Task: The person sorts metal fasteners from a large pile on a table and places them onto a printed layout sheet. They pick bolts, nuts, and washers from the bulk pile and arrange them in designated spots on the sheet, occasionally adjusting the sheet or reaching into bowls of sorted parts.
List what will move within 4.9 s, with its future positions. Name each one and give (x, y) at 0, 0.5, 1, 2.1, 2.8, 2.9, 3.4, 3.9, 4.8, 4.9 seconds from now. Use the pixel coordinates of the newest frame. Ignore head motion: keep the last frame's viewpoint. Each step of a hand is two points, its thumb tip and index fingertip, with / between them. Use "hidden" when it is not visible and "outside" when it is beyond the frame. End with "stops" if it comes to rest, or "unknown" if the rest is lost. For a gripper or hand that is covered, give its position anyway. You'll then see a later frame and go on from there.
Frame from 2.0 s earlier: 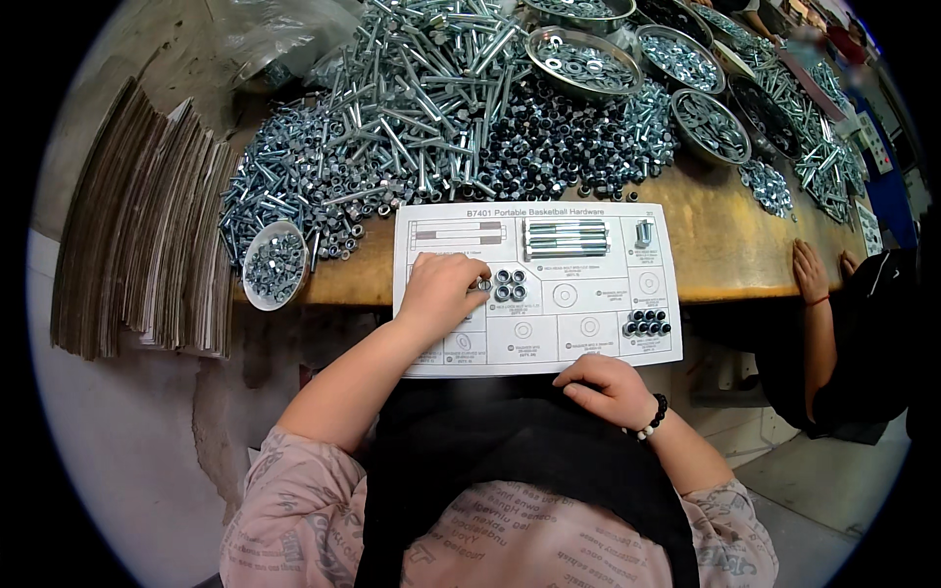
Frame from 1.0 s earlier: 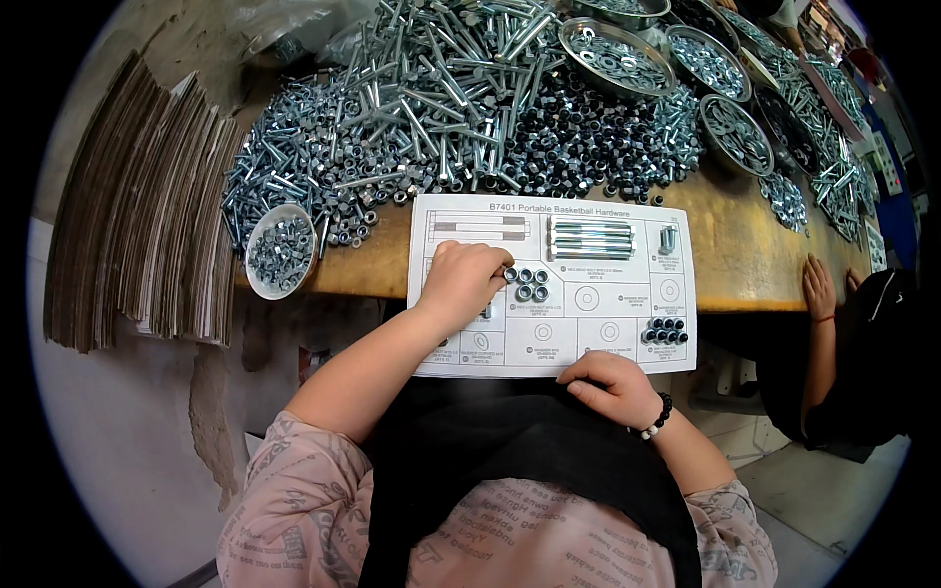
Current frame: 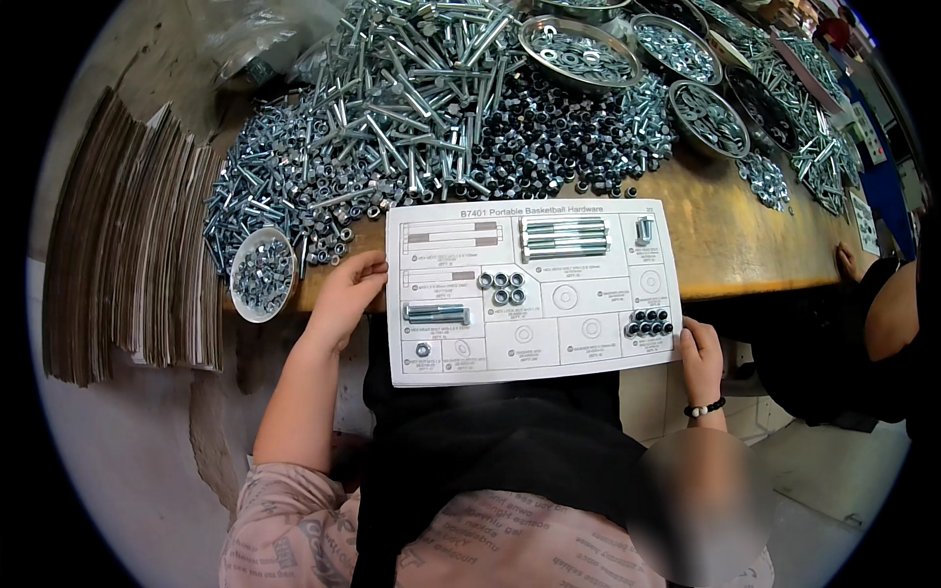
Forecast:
printed layout sheet: (534, 291) (585, 283) (683, 276) (717, 272) (721, 272) (722, 274) (718, 279) (673, 291) (542, 284) (541, 284)
stack of printed layout sheets: hidden (523, 295) (523, 295) (523, 295) (523, 295) (523, 295) (523, 295) (523, 295) (499, 306) (499, 305)
left hand: (381, 278)/(383, 257) (433, 270)/(433, 251) (589, 249)/(583, 225) (643, 249)/(635, 230) (640, 250)/(629, 220) (640, 251)/(629, 220) (620, 251)/(614, 223) (538, 265)/(533, 234) (391, 273)/(391, 243) (414, 270)/(413, 241)
right hand: (685, 334)/(684, 319) (720, 321)/(718, 305) (767, 324)/(764, 313) (784, 318)/(783, 311) (783, 316)/(793, 313) (784, 317)/(796, 312) (785, 325)/(796, 317) (759, 342)/(774, 331) (687, 353)/(693, 335) (688, 354)/(689, 338)

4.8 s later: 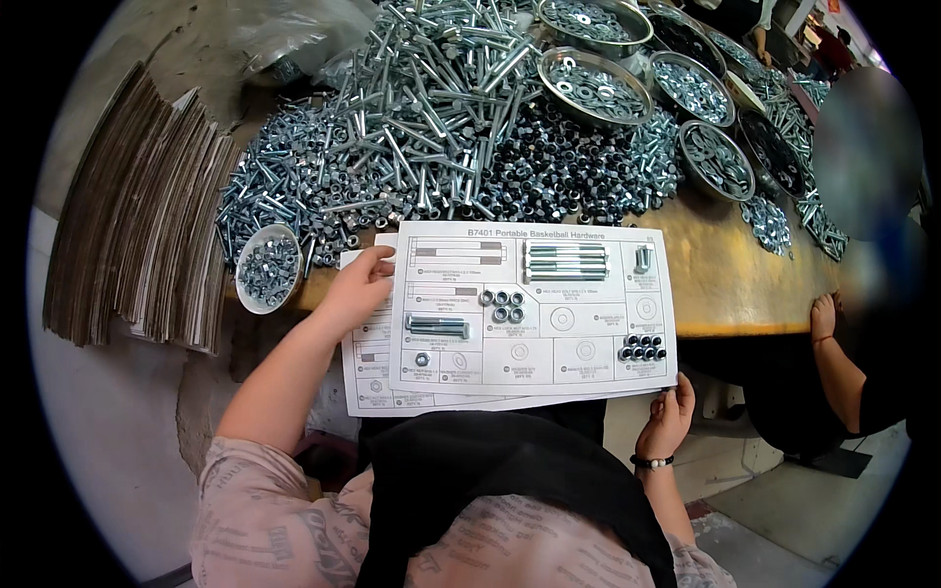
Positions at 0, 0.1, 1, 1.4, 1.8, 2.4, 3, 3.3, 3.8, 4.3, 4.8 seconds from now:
stack of printed layout sheets: (493, 326) (492, 325) (489, 327) (486, 330) (491, 327) (511, 316) (517, 318) stops
stack of silver washers: hidden hidden hidden hidden hidden hidden hidden hidden (607, 95) (617, 81) (652, 107)
left hand: (392, 283)/(395, 254) (415, 283)/(416, 255) (383, 288)/(369, 251) (386, 310)/(384, 278) (360, 313)/(343, 276) (399, 307)/(381, 268) (383, 287)/(378, 257) (361, 279)/(361, 261) (362, 286)/(366, 273) stops
right hand: (672, 389)/(680, 372) (672, 389)/(676, 375) (689, 356)/(690, 342) (672, 345)/(671, 330) (670, 351)/(671, 331) (683, 346)/(684, 328) (686, 344)/(682, 331) (683, 226)/(685, 203) (603, 105)/(609, 93) (616, 88)/(617, 82) (660, 90)/(646, 95)

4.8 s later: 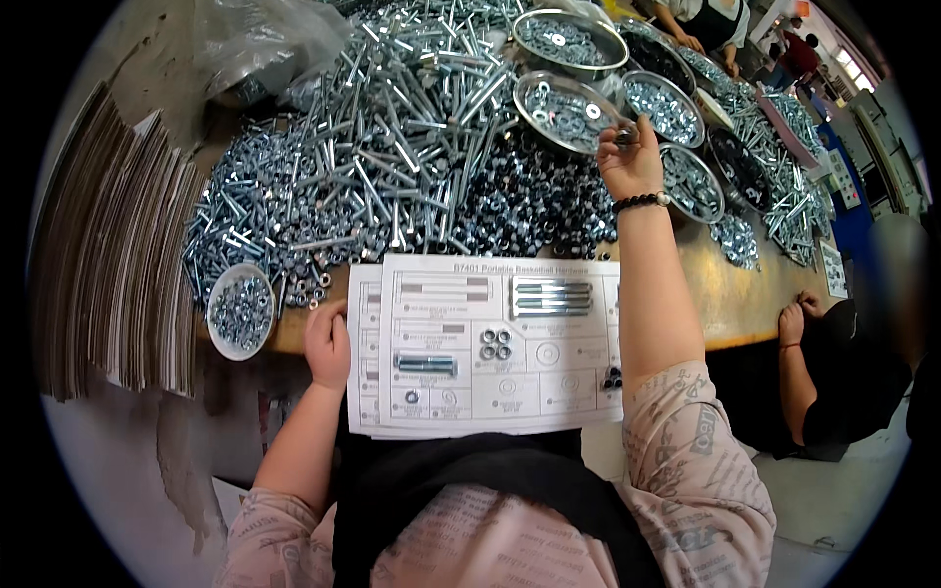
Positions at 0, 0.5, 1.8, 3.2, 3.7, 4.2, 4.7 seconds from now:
stack of silver washers: (626, 137) (554, 336) (520, 379) (570, 382) stops
large flat washer: hidden hidden hidden hidden (691, 188) (619, 338) (622, 333)
left hand: (337, 320)/(344, 308) (344, 320)/(340, 299) (506, 395)/(538, 370) (479, 358)/(489, 336) (349, 340)/(352, 324) (356, 325)/(358, 309) (364, 330)/(366, 304)
right hand: (634, 119)/(620, 124) (554, 315)/(547, 307) (524, 400)/(510, 361) (689, 242)/(689, 233) (687, 191)/(692, 194) (632, 348)/(632, 339) (653, 369)/(648, 360)

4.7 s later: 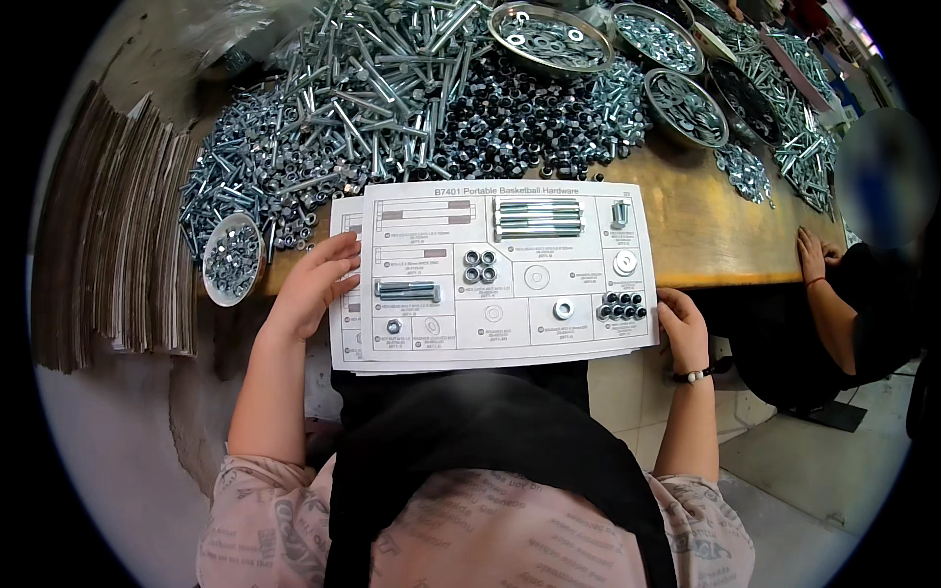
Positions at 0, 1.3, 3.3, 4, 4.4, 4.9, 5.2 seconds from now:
printed layout sheet: (510, 273) (691, 272) hidden hidden hidden hidden hidden
bunch of long silver bolts: hidden hidden hidden (366, 119) (361, 86) (522, 228) (492, 231)
pair of long silver bolts: hidden hidden hidden (415, 124) (466, 106) (572, 200) (496, 214)
left hand: (347, 261)/(352, 238) (609, 267)/(611, 233) (353, 141)/(360, 133) (353, 122)/(362, 107) (367, 102)/(370, 93) (507, 244)/(515, 215) (468, 252)/(472, 213)
right hand: (660, 303)/(654, 293) (729, 320)/(722, 300) (560, 242)/(555, 234) (440, 131)/(443, 132) (486, 102)/(486, 93) (576, 178)/(584, 171) (516, 204)/(525, 202)

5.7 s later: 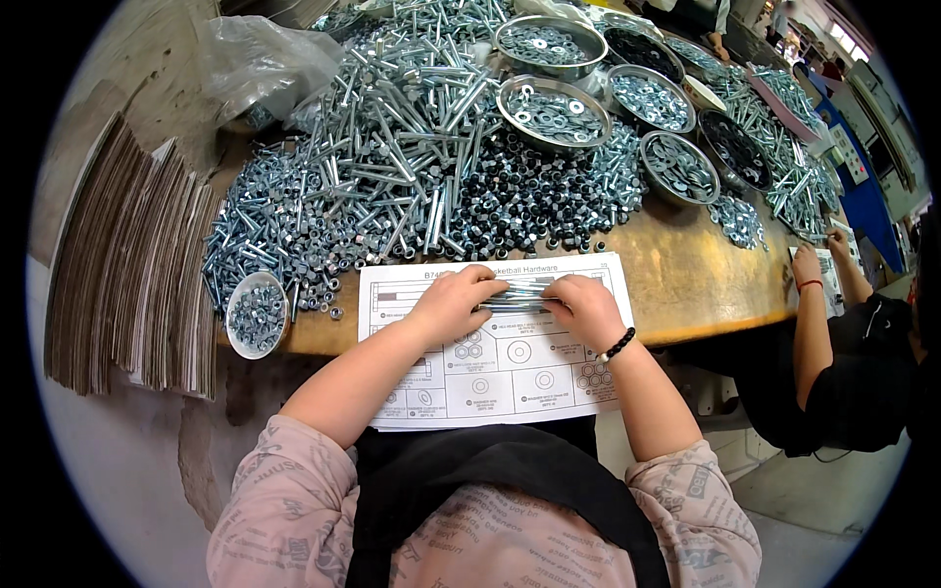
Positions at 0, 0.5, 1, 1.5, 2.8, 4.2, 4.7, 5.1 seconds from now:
pair of short silver bolts: hidden hidden (624, 218) (628, 200) (590, 283) stops
pair of black lock nuts: hidden hidden hidden hidden hidden hidden (514, 233) (560, 241)
left hand: (486, 316)/(502, 284) (505, 316)/(507, 277) (514, 318)/(506, 277) (512, 321)/(506, 280) (546, 297)/(554, 267) (597, 307)/(580, 291) (508, 247)/(512, 228) (548, 251)/(551, 249)
right hand: (551, 307)/(550, 300) (594, 256)/(562, 243) (626, 225)/(629, 215) (620, 209)/(628, 189) (594, 278)/(595, 274) (601, 271)/(602, 266) (584, 250)/(599, 241) (594, 247)/(598, 238)

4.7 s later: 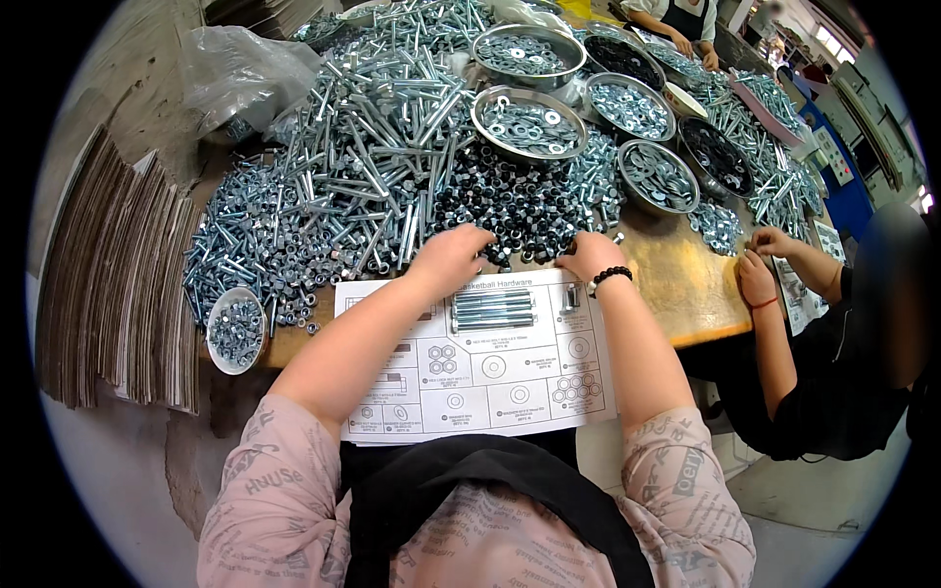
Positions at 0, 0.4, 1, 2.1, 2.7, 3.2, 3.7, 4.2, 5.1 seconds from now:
pair of black lock nuts: (490, 247) (537, 254) (524, 251) (566, 392) stops
pair of black lock nuts: (570, 247) (576, 249) (597, 290) (589, 390) stops
pair of black lock nuts: hidden hidden hidden hidden (539, 263) (543, 253) (563, 345) (567, 376) (569, 381)
pair of black lock nuts: hidden hidden hidden hidden (584, 242) (578, 236) (592, 319) (589, 373) (588, 378)
left hand: (484, 261)/(488, 241) (525, 263)/(528, 261) (512, 261)/(518, 257) (530, 267)/(536, 255) (529, 269)/(543, 259) (536, 261)/(542, 251) (552, 362)/(563, 347) (552, 375)/(570, 369) (445, 373)/(460, 358)
right hand: (562, 262)/(577, 252) (573, 259)/(576, 249) (599, 300)/(598, 286) (606, 278)/(605, 266) (586, 247)/(580, 240) (576, 245)/(574, 232) (590, 330)/(586, 316) (597, 374)/(590, 366) (668, 200)/(668, 190)

